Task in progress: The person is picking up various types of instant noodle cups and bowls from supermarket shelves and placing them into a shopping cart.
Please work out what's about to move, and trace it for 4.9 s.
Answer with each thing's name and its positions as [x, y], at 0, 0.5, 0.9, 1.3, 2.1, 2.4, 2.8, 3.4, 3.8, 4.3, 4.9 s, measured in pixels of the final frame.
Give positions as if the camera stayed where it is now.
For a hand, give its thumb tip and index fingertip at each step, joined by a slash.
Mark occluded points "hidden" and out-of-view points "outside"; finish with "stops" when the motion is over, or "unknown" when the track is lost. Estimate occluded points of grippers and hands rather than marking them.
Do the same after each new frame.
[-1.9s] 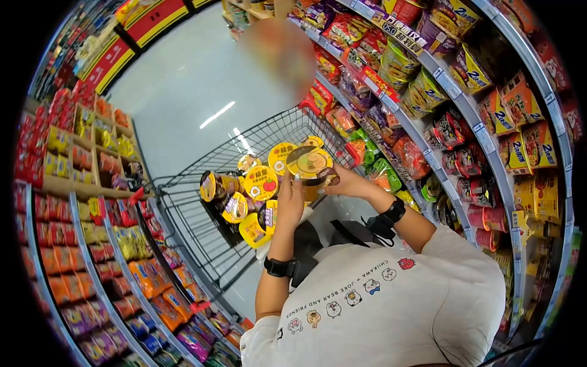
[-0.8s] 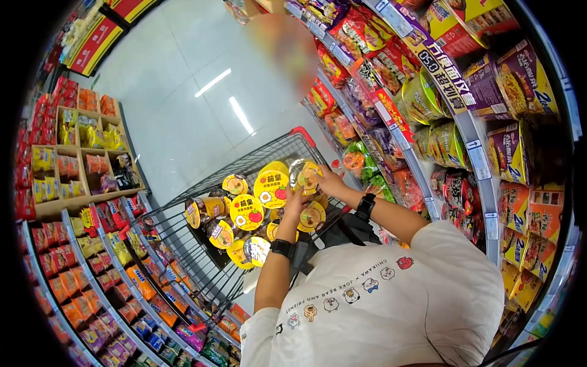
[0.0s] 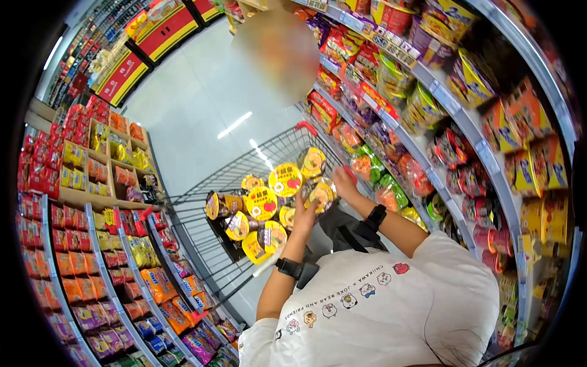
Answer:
left hand: [314, 200]/[300, 189] outside outside unknown
right hand: [333, 173]/[333, 168] [383, 249]/[375, 247] [437, 274]/[430, 270] [475, 294]/[471, 290] [469, 289]/[467, 285] [467, 290]/[466, 284] unknown

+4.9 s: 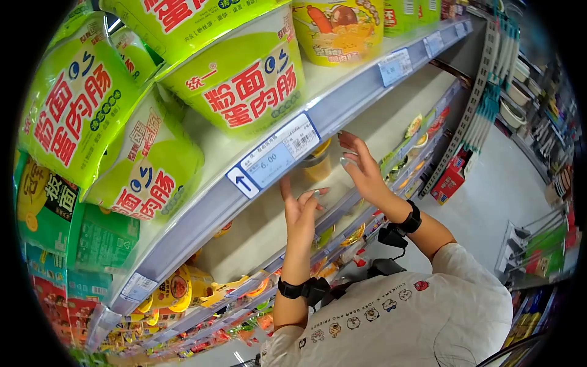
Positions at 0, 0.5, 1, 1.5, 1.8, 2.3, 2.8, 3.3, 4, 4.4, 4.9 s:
yellow noodle cup with black band: [316, 161] [328, 171] [293, 260] outside outside outside outside outside outside outside outside
left hand: [313, 195]/[286, 172] [329, 181]/[301, 166] [320, 310]/[276, 300] outside outside outside outside outside outside outside outside
right hand: [344, 164]/[347, 136] [341, 166]/[335, 133] [344, 271]/[313, 230] outside outside outside outside outside outside outside outside

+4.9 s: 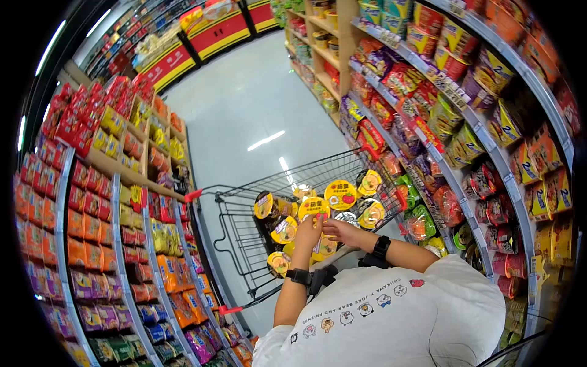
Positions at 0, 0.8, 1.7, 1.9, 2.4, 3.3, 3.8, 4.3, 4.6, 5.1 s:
left hand: [321, 218]/[314, 216] [339, 203]/[348, 205] [345, 210]/[353, 213] [345, 211]/[353, 214] [345, 213]/[353, 215] [343, 214]/[350, 215] [364, 207]/[367, 211] [433, 207]/[438, 207] [523, 222]/[525, 222] [558, 252]/[561, 233]
right hand: [328, 220]/[322, 225] [382, 201]/[370, 206] [387, 203]/[377, 211] [387, 203]/[377, 211] [387, 202]/[376, 210] [390, 203]/[375, 210] [405, 222]/[395, 221] [454, 231]/[451, 224] [528, 260]/[535, 256] unknown

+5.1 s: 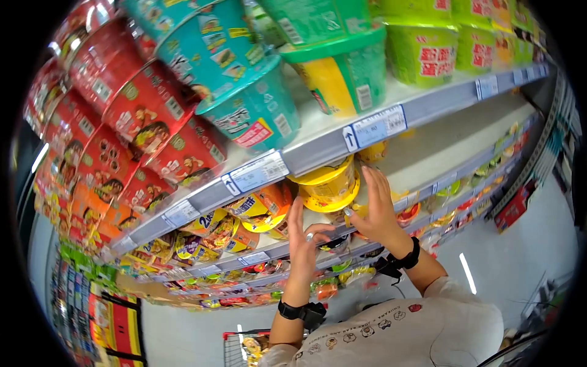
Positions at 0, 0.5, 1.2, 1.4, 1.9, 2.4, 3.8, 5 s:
yellow tomato-and-egg noodle bowl: [326, 179] [331, 182] [286, 265] [247, 309] outside outside outside outside
left hand: [312, 230]/[298, 200] [327, 238]/[296, 200] [269, 293]/[276, 267] [247, 329]/[250, 306] outside outside outside [365, 319]/[376, 300]
right hand: [352, 209]/[367, 169] [346, 193]/[361, 159] [313, 298]/[313, 249] [288, 334]/[265, 309] outside outside outside [433, 271]/[427, 286]

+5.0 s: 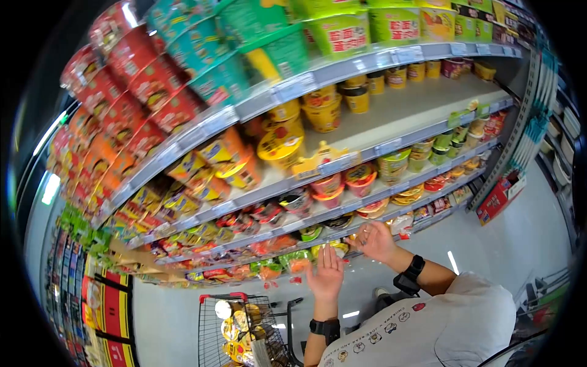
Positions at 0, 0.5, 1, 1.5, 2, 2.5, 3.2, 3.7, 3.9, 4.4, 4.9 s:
yellow noodle cup with black band: [354, 83] hidden hidden hidden hidden hidden [367, 86] [373, 86] [375, 87] [377, 113] [375, 158]
yellow noodle cup with black band: [357, 100] [357, 100] [357, 100] [357, 100] [360, 103] [363, 109] [366, 113] stops
left hand: [309, 262]/[321, 247] [337, 201]/[349, 187] [330, 151]/[338, 134] [354, 123]/[344, 109] [364, 116]/[349, 106] [363, 119]/[347, 109] [368, 109]/[350, 91] [378, 122]/[358, 96] [384, 126]/[360, 102] [378, 147]/[361, 120] [362, 184]/[354, 151]
right hand: [371, 219]/[364, 232] [389, 191]/[376, 190] [369, 148]/[361, 144] [367, 102]/[376, 89] [359, 102]/[361, 84] [354, 102]/[359, 81] [367, 110]/[380, 81] [376, 111]/[388, 88] [377, 117]/[390, 93] [375, 135]/[380, 115] [394, 173]/[386, 169]

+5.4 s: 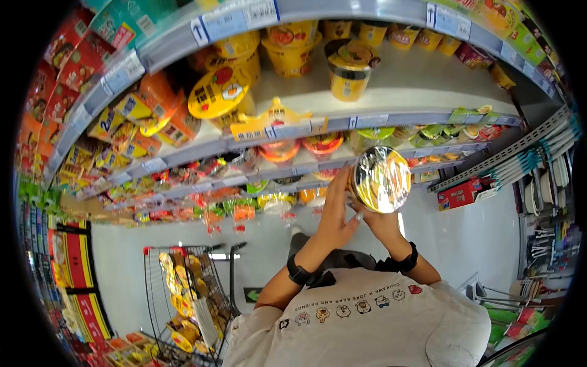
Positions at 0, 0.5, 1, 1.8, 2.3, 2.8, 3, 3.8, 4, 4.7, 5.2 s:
yellow noodle cup with black band: [379, 180] [308, 229] [239, 324] [188, 343] [160, 312] [156, 314] [156, 314] [157, 317] [158, 317] hidden hidden
left hand: [360, 212]/[347, 171] [300, 255]/[283, 232] [242, 339]/[225, 328] [191, 349]/[181, 349] [164, 320]/[157, 320] [160, 316]/[160, 315] [161, 317]/[161, 315] [162, 320]/[171, 323] [161, 317]/[164, 317] [173, 253]/[167, 243] [248, 231]/[246, 210]
right hand: [354, 207]/[362, 185] [319, 252]/[317, 225] [259, 316]/[249, 309] [193, 337]/[196, 338] [164, 303]/[169, 305] [155, 314]/[155, 309] [155, 314]/[154, 309] [159, 316]/[157, 308] [161, 309]/[157, 301] [198, 252]/[193, 236] [276, 238]/[278, 222]

